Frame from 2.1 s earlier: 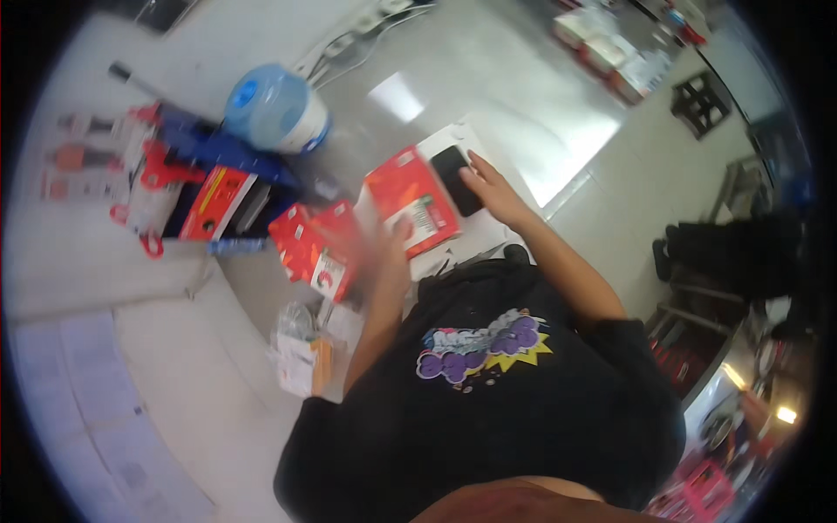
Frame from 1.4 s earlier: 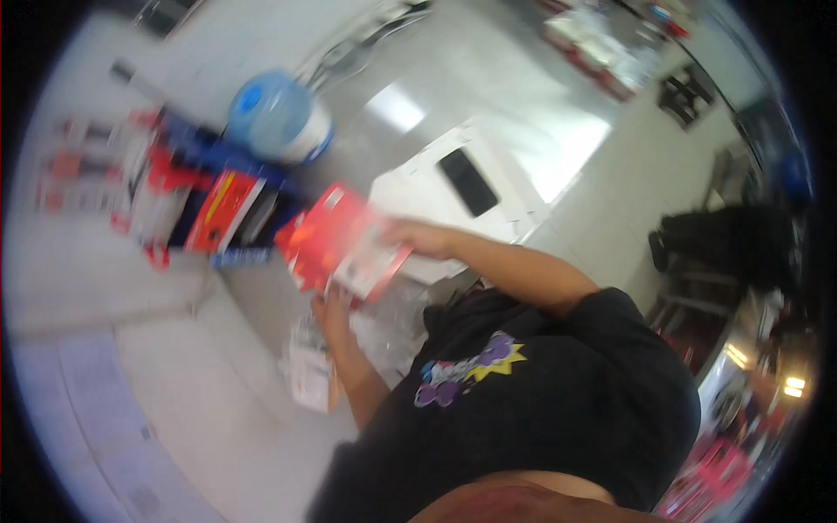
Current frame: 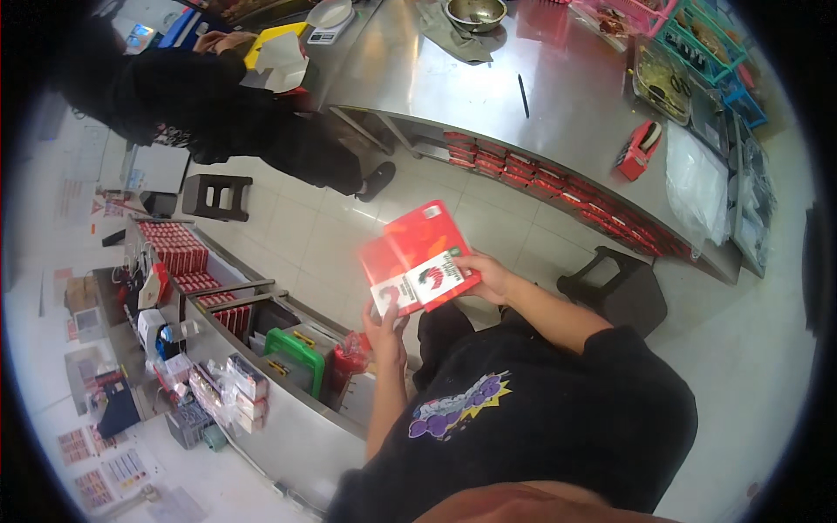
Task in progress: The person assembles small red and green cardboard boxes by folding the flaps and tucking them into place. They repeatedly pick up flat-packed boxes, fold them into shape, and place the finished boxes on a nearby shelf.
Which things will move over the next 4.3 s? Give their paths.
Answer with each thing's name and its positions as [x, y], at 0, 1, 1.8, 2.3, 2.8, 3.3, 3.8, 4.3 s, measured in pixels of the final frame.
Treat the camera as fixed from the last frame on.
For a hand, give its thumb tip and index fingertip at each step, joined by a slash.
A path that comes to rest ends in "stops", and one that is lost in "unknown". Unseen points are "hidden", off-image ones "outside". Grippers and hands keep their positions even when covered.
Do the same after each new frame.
red cardboard box: [432, 254] [490, 230] [493, 226] [493, 228] [493, 226] [455, 186] [439, 133] [444, 112]
red cardboard box: [386, 277] [497, 139] stops
left hand: [392, 305]/[376, 297] [485, 129]/[475, 114] [503, 132]/[482, 100] [492, 138]/[488, 115] [463, 129]/[461, 116] [443, 204]/[432, 173] [421, 151]/[427, 137] [426, 114]/[424, 106]
right hand: [455, 260]/[444, 254] [486, 248]/[497, 241] [491, 242]/[502, 234] [490, 243]/[502, 235] [491, 242]/[503, 233] [464, 222]/[475, 205] [457, 226]/[461, 218] [455, 228]/[460, 223]

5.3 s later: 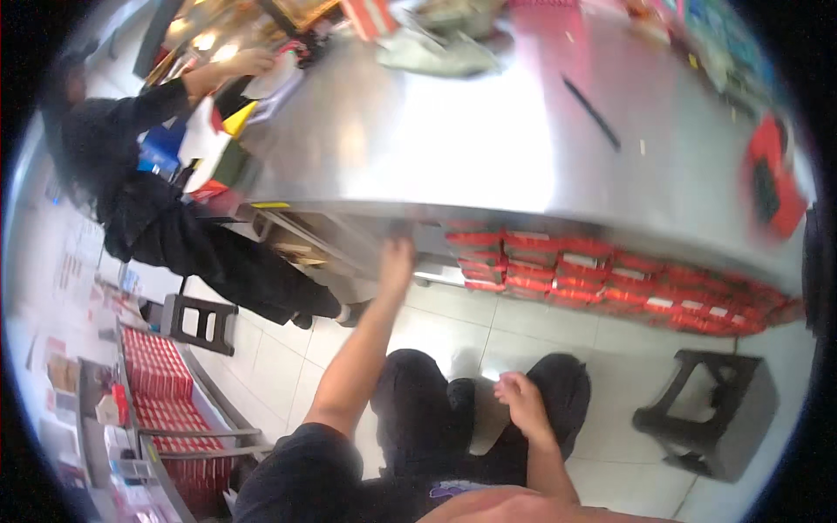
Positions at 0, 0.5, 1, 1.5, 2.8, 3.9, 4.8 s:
red cardboard box: hidden hidden hidden hidden hidden [450, 367] [433, 243]
left hand: [399, 246]/[399, 243] outside unknown
right hand: [499, 383]/[495, 380] [514, 435]/[516, 438] [487, 446]/[497, 442] [467, 522]/[473, 513] unknown

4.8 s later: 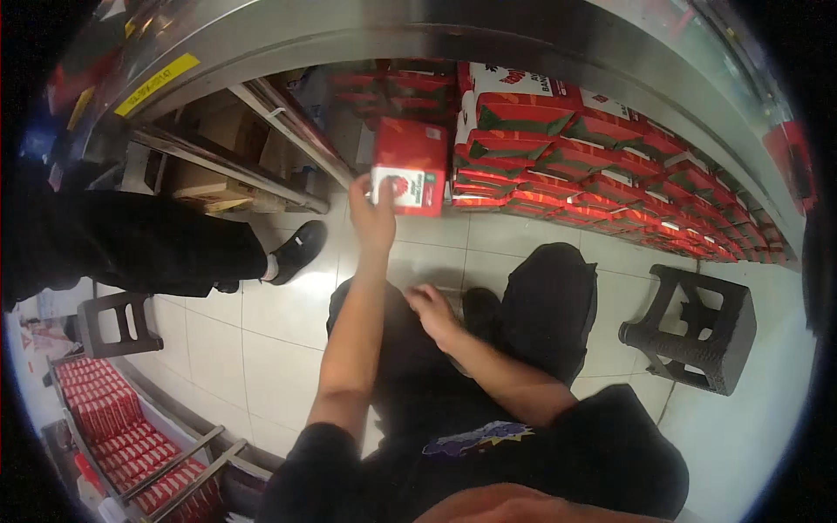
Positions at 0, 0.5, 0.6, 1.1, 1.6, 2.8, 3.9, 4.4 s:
red cardboard box: [409, 166] [429, 157] [428, 155] [414, 160] hidden hidden hidden hidden
left hand: [390, 183]/[366, 173] [425, 172]/[412, 158] [425, 169]/[412, 156] [412, 310]/[390, 295] outside outside unknown
right hand: [413, 289]/[411, 290] [432, 324]/[436, 318] [431, 322]/[435, 317] [467, 401]/[465, 397] [560, 391]/[556, 389] outside unknown

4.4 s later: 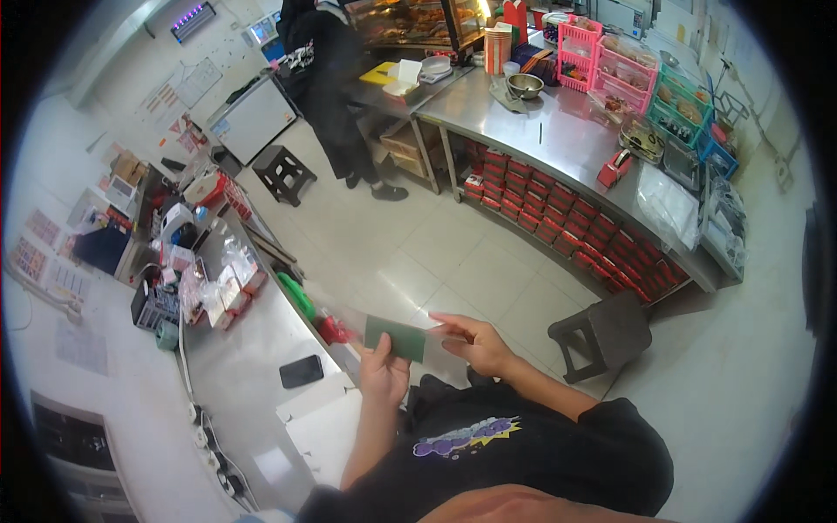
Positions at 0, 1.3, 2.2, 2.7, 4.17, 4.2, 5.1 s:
red and green foldable box, white inside: [396, 336] [415, 354] [383, 326] [425, 364] [384, 361] [382, 360] [400, 343]
left hand: [385, 333]/[387, 319] [425, 405]/[421, 371] [374, 362]/[362, 329] [348, 378]/[348, 357] [365, 334]/[371, 319] [365, 334]/[371, 319] [405, 369]/[396, 345]
right hand: [448, 347]/[433, 322] [433, 341]/[424, 327] [431, 345]/[421, 320] [461, 319]/[455, 317] [419, 360]/[412, 348] [420, 362]/[414, 351] [418, 372]/[428, 361]

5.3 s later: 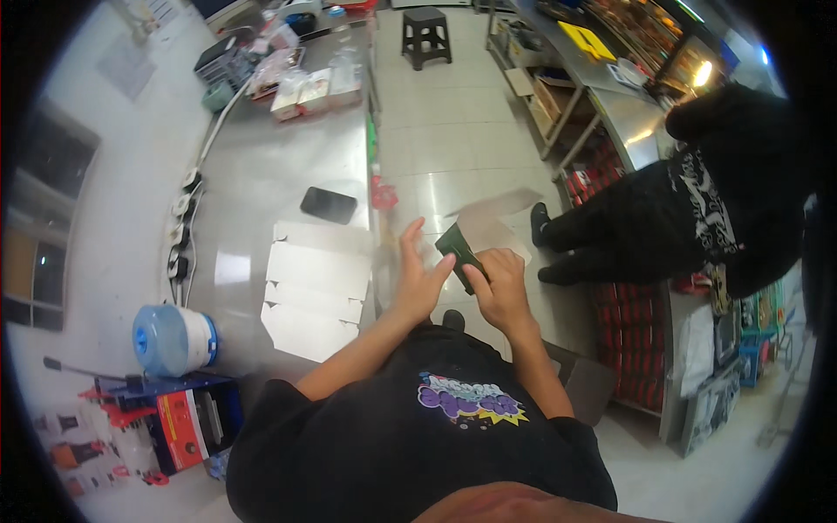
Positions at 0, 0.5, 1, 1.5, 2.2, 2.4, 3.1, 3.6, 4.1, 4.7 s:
red and green foldable box, white inside: [471, 242] [446, 234] [456, 249] [466, 263] [463, 276] [462, 260] [453, 245] [468, 251] [469, 245] [467, 186]
left hand: [449, 256]/[430, 229] [432, 254]/[416, 228] [424, 261]/[424, 240] [375, 233]/[392, 224] [423, 282]/[423, 242] [429, 270]/[429, 247] [413, 246]/[409, 227] [424, 238]/[415, 217] [427, 214]/[433, 204] [446, 176]/[444, 174]
right hand: [466, 274]/[472, 269] [458, 260]/[468, 230] [523, 233]/[543, 207] [535, 242]/[522, 229] [504, 255]/[508, 243] [531, 245]/[521, 240] [503, 248]/[509, 229] [506, 250]/[496, 241] [497, 248]/[497, 236] [489, 195]/[492, 174]

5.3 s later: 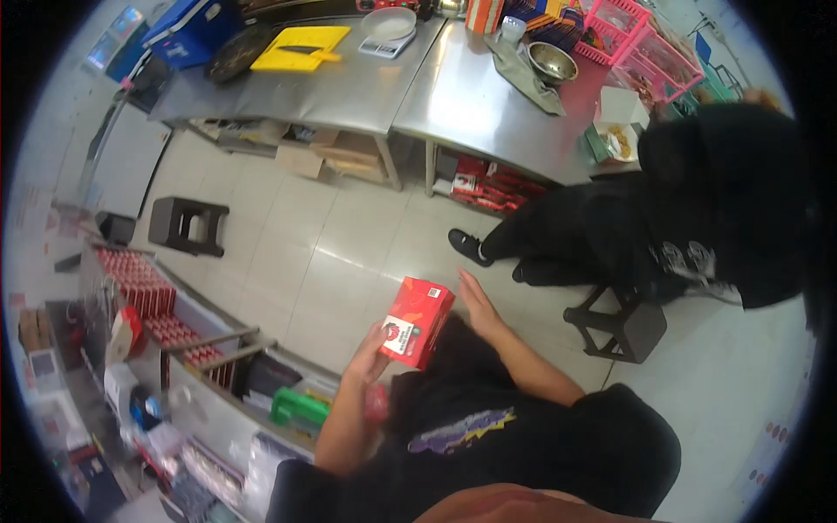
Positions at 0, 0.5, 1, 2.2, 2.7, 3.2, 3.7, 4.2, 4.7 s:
red and green foldable box, white inside: [416, 322] [464, 175] [477, 170] hidden hidden hidden hidden hidden hidden
red and green foldable box, white inside: hidden hidden hidden outside outside outside outside [555, 512] [600, 482]
left hand: [387, 327]/[394, 320] [460, 182]/[453, 174] [466, 177]/[456, 175] outside outside outside outside [538, 509]/[538, 492] [582, 477]/[586, 465]
right hand: [453, 299]/[458, 283] [441, 368]/[469, 354] [449, 361]/[476, 350] [444, 514]/[425, 514] outside outside outside [561, 509]/[563, 507] [600, 484]/[604, 480]

